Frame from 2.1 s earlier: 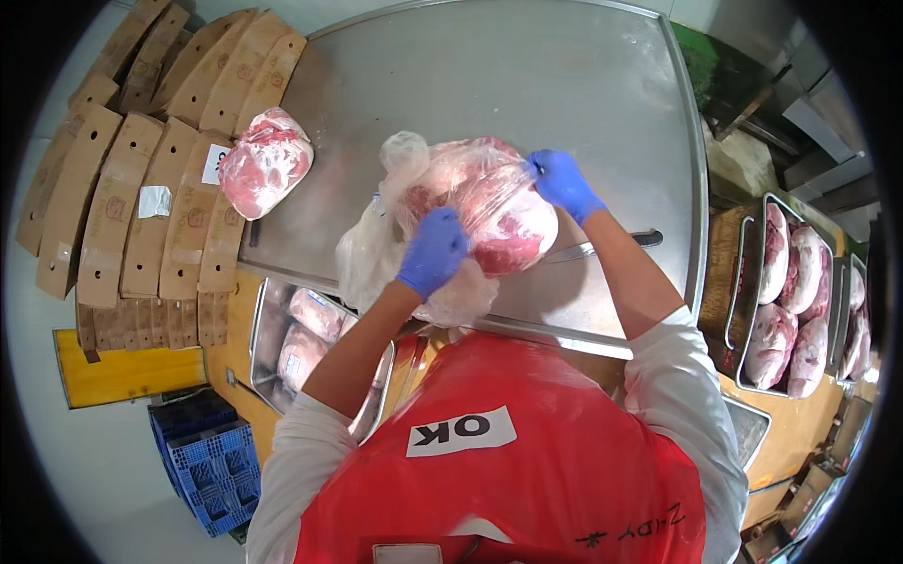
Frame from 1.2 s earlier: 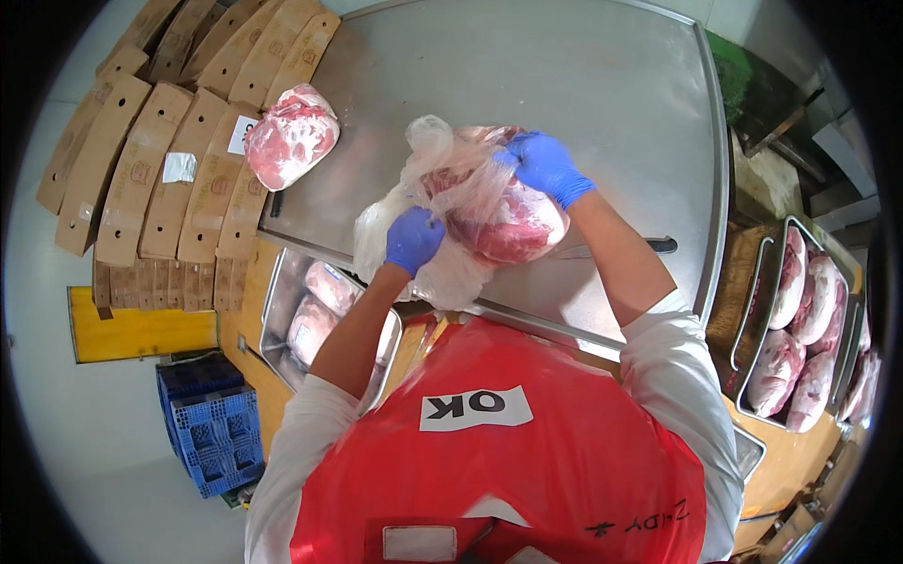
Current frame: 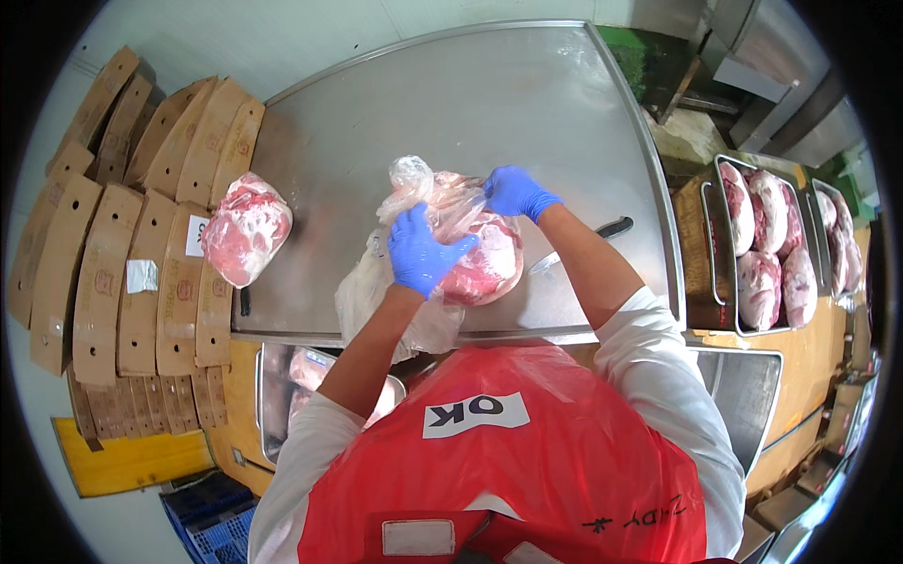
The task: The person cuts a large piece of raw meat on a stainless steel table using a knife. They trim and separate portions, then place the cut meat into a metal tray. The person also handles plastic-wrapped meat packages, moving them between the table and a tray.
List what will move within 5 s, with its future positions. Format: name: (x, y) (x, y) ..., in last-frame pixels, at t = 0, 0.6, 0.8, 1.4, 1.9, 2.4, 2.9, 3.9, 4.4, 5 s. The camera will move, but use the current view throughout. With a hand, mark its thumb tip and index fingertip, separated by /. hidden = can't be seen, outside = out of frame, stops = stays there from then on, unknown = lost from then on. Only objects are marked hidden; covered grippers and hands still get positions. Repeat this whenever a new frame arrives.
clear plastic meat wrap: (399, 268) (393, 268) (392, 271) (399, 257) (417, 287) (417, 288) (429, 290) stops
black-handled butcher knife: (593, 235) (593, 235) (593, 235) (593, 235) (588, 240) (594, 268) (505, 219) (516, 221) (509, 242) (482, 187)
left hand: (465, 235)/(419, 206) (466, 225)/(436, 195) (459, 217)/(437, 198) (443, 204)/(430, 203) (472, 213)/(450, 163) (467, 196)/(447, 173) (451, 201)/(433, 179) (454, 198)/(441, 190) (450, 200)/(432, 190) (453, 206)/(433, 193)
right hand: (479, 209)/(488, 201) (488, 208)/(492, 195) (488, 208)/(488, 203) (502, 215)/(497, 194) (607, 257)/(600, 237) (613, 308)/(619, 295) (573, 252)/(562, 225) (564, 262)/(550, 229) (556, 284)/(549, 254) (548, 196)/(544, 181)

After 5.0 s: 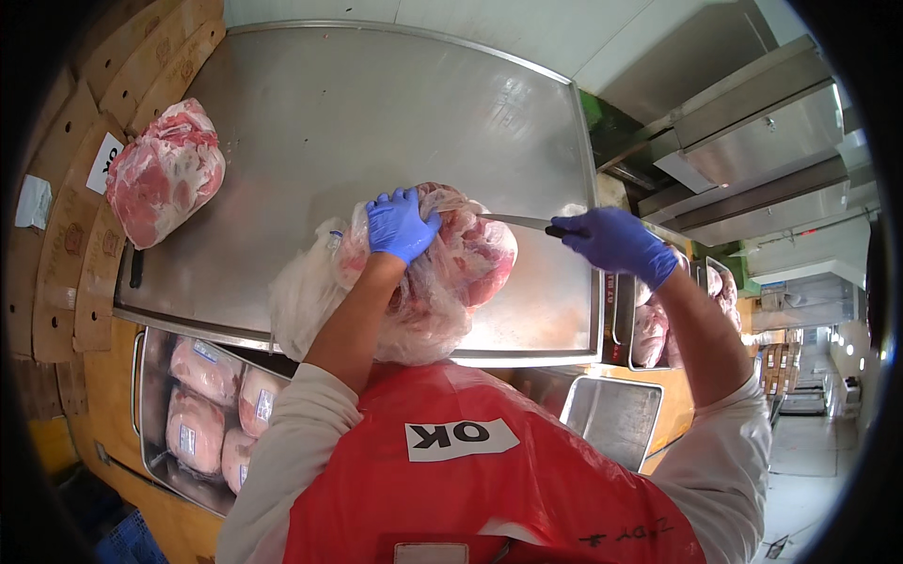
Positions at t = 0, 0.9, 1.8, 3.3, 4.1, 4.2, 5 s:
clear plastic meat wrap: (391, 303) (393, 304) (388, 307) (379, 301) (392, 305) (394, 303) (373, 294)
black-handled butcher knife: (536, 223) (511, 252) (522, 249) (518, 280) (526, 238) (525, 248) (522, 271)
left hand: (433, 217)/(411, 196) (421, 218)/(407, 200) (433, 213)/(419, 201) (430, 215)/(421, 199) (433, 227)/(426, 206) (432, 226)/(426, 205) (421, 212)/(416, 196)
right hand: (567, 243)/(559, 227) (528, 294)/(524, 264) (556, 277)/(547, 257) (528, 317)/(524, 289) (554, 266)/(540, 248) (548, 283)/(536, 258) (518, 312)/(518, 282)

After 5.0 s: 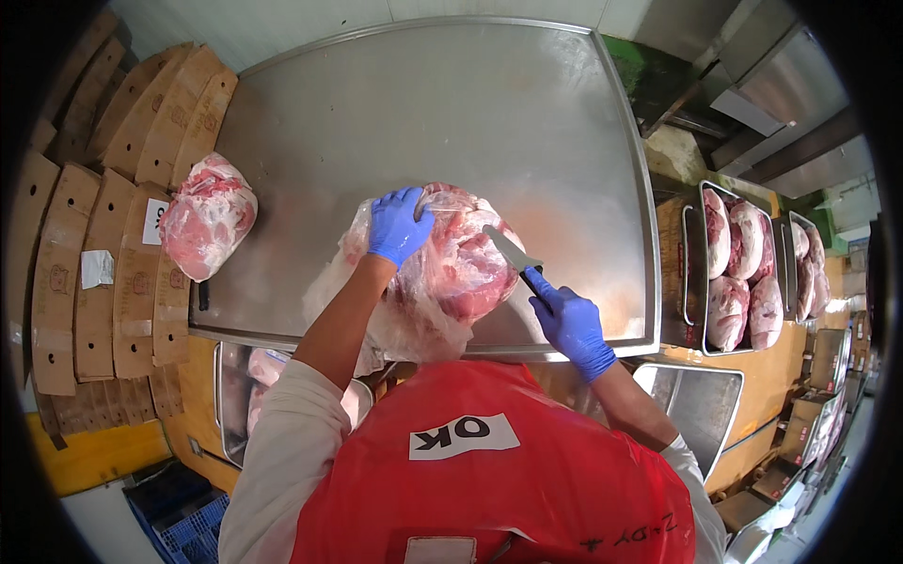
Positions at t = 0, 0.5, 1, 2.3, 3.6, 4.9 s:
large piece of raw pork: (451, 254) (458, 264) (452, 272) (461, 279) (445, 281) (441, 275)
clear plastic meat wrap: (391, 296) (366, 292) (363, 287) (394, 253) (351, 290) (348, 303)
black-handled butcher knife: (521, 262) (570, 312) (558, 327) (549, 352) (577, 340) (538, 333)
left hand: (427, 210)/(422, 195) (449, 279)/(457, 265) (423, 302)/(424, 298) (427, 261)/(434, 270) (440, 290)/(430, 256) (455, 330)/(455, 298)
right hand: (537, 304)/(532, 272) (583, 361)/(588, 329) (573, 375)/(578, 342) (572, 402)/(574, 367) (602, 402)/(604, 365) (570, 388)/(567, 351)

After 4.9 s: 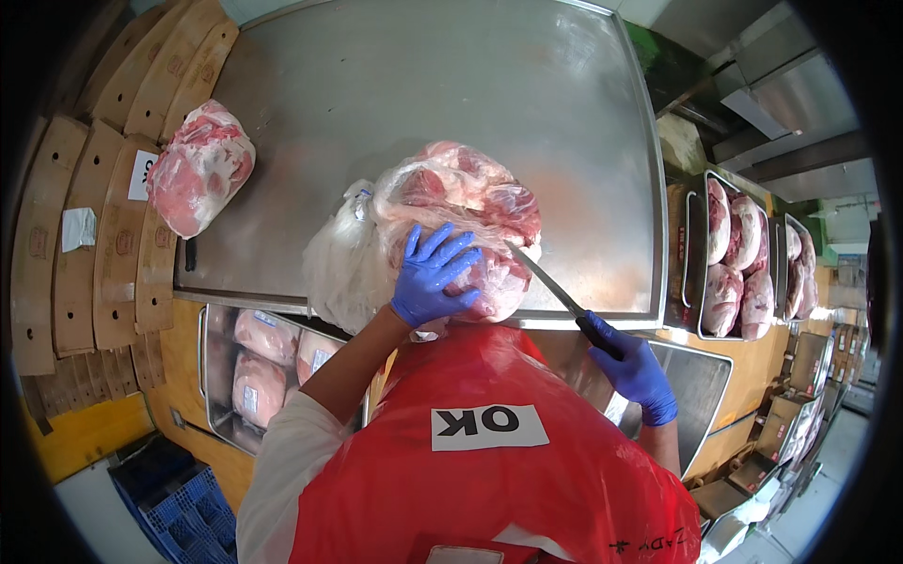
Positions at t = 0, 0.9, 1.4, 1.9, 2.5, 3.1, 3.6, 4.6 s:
large piece of raw pork: (463, 230) (471, 232) (476, 237) (452, 242) (427, 239) (476, 232) (472, 234) (465, 238)
clear plastic meat wrap: (360, 257) (354, 246) (361, 247) (383, 235) (343, 245) (365, 252) (363, 250) (358, 245)
black-handled butcher knife: (563, 296) (579, 238) (572, 236) (540, 269) (529, 271) (539, 261) (557, 292) (551, 281)
left hand: (475, 290)/(477, 256) (452, 146)/(444, 143) (450, 143)/(450, 149) (414, 139)/(415, 147) (308, 209)/(315, 207) (486, 258)/(478, 201) (474, 276)/(477, 262) (456, 277)/(458, 272)
right hand: (594, 354)/(591, 316) (619, 279)/(606, 251) (600, 272)/(591, 243) (548, 310)/(554, 282) (533, 311)/(541, 283) (546, 310)/(557, 281) (576, 343)/(578, 309) (583, 321)/(580, 291)

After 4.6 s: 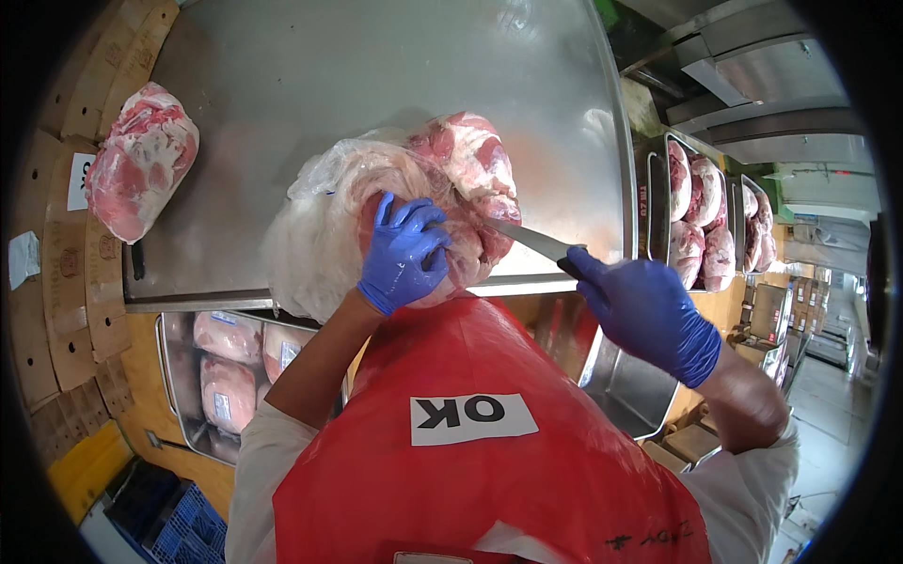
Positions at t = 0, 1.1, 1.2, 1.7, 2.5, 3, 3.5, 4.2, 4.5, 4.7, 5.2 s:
large piece of raw pork: (446, 207) (440, 202) (441, 202) (438, 203) (427, 202) (420, 198) (429, 199) (428, 194) (423, 194) (430, 193) (431, 191)
clear plastic meat wrap: (327, 226) (330, 228) (330, 225) (323, 206) (323, 191) (314, 191) (319, 196) (318, 188) (312, 193) (313, 206) (309, 205)
black-handled butcher knife: (549, 248) (535, 276) (543, 277) (561, 254) (512, 268) (532, 275) (535, 251) (502, 253) (525, 261) (568, 237) (537, 160)
left hand: (438, 250)/(441, 244) (448, 279)/(434, 235) (443, 280)/(431, 232) (421, 206)/(379, 176) (405, 190)/(365, 151) (401, 179)/(362, 145) (410, 182)/(368, 145) (402, 175)/(365, 139) (395, 170)/(358, 140) (408, 176)/(351, 154) (413, 184)/(362, 153)
right hand: (587, 287)/(579, 257) (557, 327)/(559, 297) (563, 329)/(567, 296) (598, 291)/(585, 264) (528, 294)/(522, 269) (561, 313)/(559, 282) (584, 293)/(559, 257) (524, 279)/(520, 255) (561, 298)/(552, 267) (604, 289)/(600, 254) (597, 180)/(577, 162)

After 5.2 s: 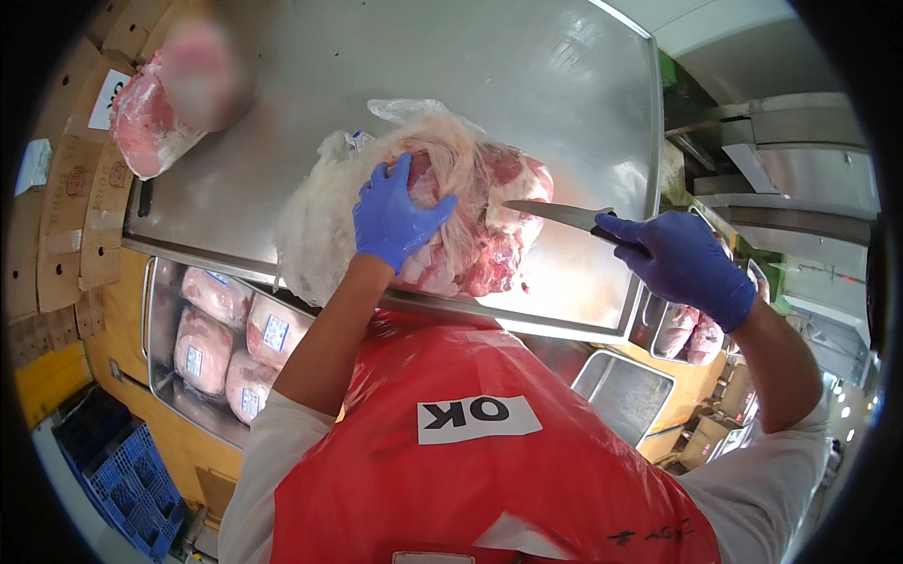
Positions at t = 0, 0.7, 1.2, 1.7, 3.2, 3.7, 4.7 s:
clear plastic meat wrap: (339, 195) (343, 188) (348, 184) (345, 191) (365, 165) (361, 167) (351, 178)
black-handled butcher knife: (577, 217) (551, 245) (507, 245) (537, 265) (594, 198) (527, 244) (592, 224)
left hand: (449, 203)/(404, 156) (441, 195)/(406, 154) (446, 181)/(401, 147) (451, 162)/(425, 141) (437, 217)/(413, 161) (426, 212)/(398, 160) (440, 204)/(427, 149)
right hand: (628, 253)/(613, 230) (578, 287)/(571, 260) (514, 288)/(523, 262) (543, 318)/(552, 289) (639, 223)/(620, 203) (526, 289)/(538, 262) (639, 247)/(621, 227)

